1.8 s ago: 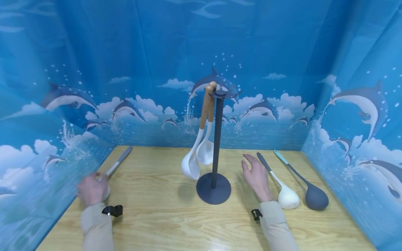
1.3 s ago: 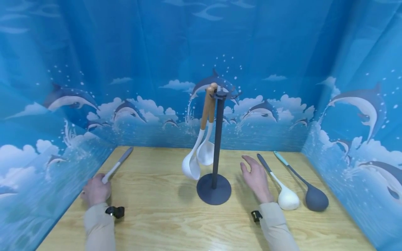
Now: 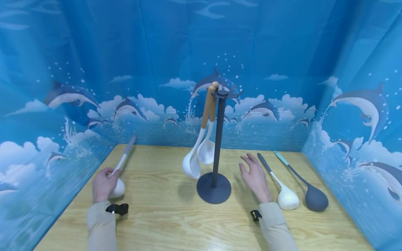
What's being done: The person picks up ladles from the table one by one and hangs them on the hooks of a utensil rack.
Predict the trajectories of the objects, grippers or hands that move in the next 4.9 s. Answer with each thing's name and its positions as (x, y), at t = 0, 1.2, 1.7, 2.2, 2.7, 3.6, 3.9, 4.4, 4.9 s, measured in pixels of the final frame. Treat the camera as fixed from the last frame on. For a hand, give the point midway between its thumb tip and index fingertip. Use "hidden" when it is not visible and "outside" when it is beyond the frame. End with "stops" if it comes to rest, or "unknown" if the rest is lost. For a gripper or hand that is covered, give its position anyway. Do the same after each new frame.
white ladle with light gray handle: (119, 167) (130, 153) (142, 147) (153, 148) (163, 146) (171, 145) (175, 143) (182, 139) (187, 139)
left hand: (116, 171) (130, 156) (143, 149) (153, 148) (164, 147) (172, 147) (176, 145) (182, 143) (186, 143)
right hand: (240, 160) (235, 158) (232, 147) (233, 131) (240, 104) (229, 91) stops

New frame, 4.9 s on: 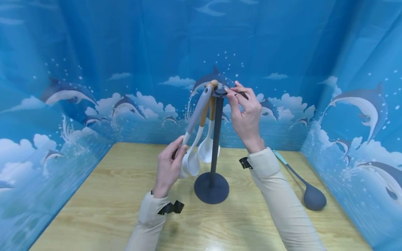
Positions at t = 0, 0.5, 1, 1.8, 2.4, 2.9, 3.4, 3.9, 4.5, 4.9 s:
left hand: (186, 142) (187, 143) (189, 143) (194, 145) (195, 147) (195, 146) (190, 143) (187, 130) (187, 110) (194, 97)
right hand: (227, 91) (227, 91) (227, 91) (226, 91) (227, 91) (231, 93) (240, 106) (234, 141) (238, 157) (245, 165)

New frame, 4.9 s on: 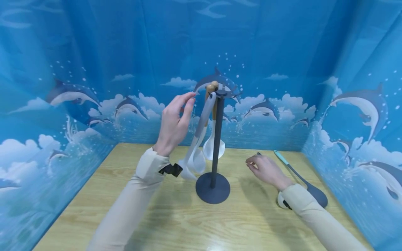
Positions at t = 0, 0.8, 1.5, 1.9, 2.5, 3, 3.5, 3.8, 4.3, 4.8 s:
white ladle with dark gray handle: (278, 190) (278, 190) (273, 179) (272, 175) (260, 156) (257, 145) (254, 137) (251, 131) stops
left hand: (195, 97) (213, 79) (214, 78) (217, 78) stops
right hand: (246, 165) (267, 176) (272, 176) (271, 170) (261, 155) (257, 145) (252, 137) (248, 132) stops

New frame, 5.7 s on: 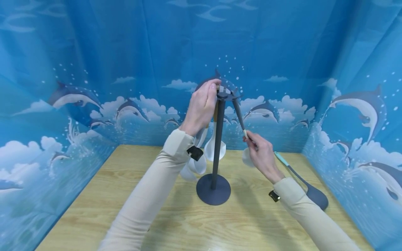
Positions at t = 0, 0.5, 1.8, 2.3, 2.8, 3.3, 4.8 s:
white ladle with dark gray handle: (246, 134) (238, 135) (233, 130) stops
right hand: (245, 135) (236, 137) (231, 131) (233, 134) (240, 140) (259, 154) (298, 177)

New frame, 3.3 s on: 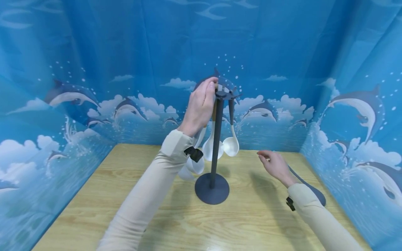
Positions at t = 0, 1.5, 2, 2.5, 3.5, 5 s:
dark ladle with mint handle: (300, 178) (299, 178) (299, 178) (291, 172) (275, 159) (262, 143)
right hand: (258, 154) (297, 176) (298, 179) unknown

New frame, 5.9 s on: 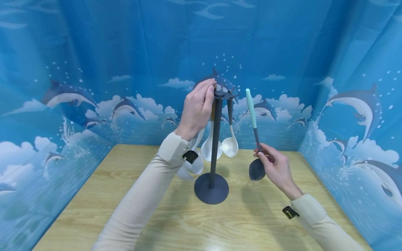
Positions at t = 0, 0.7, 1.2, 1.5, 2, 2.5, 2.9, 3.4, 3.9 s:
dark ladle with mint handle: (257, 138) (254, 138) (251, 140) (250, 139) (247, 138) (243, 136) (239, 136) stops
right hand: (257, 149) (255, 147) (253, 149) (252, 149) (247, 148) (243, 145) (239, 146) stops

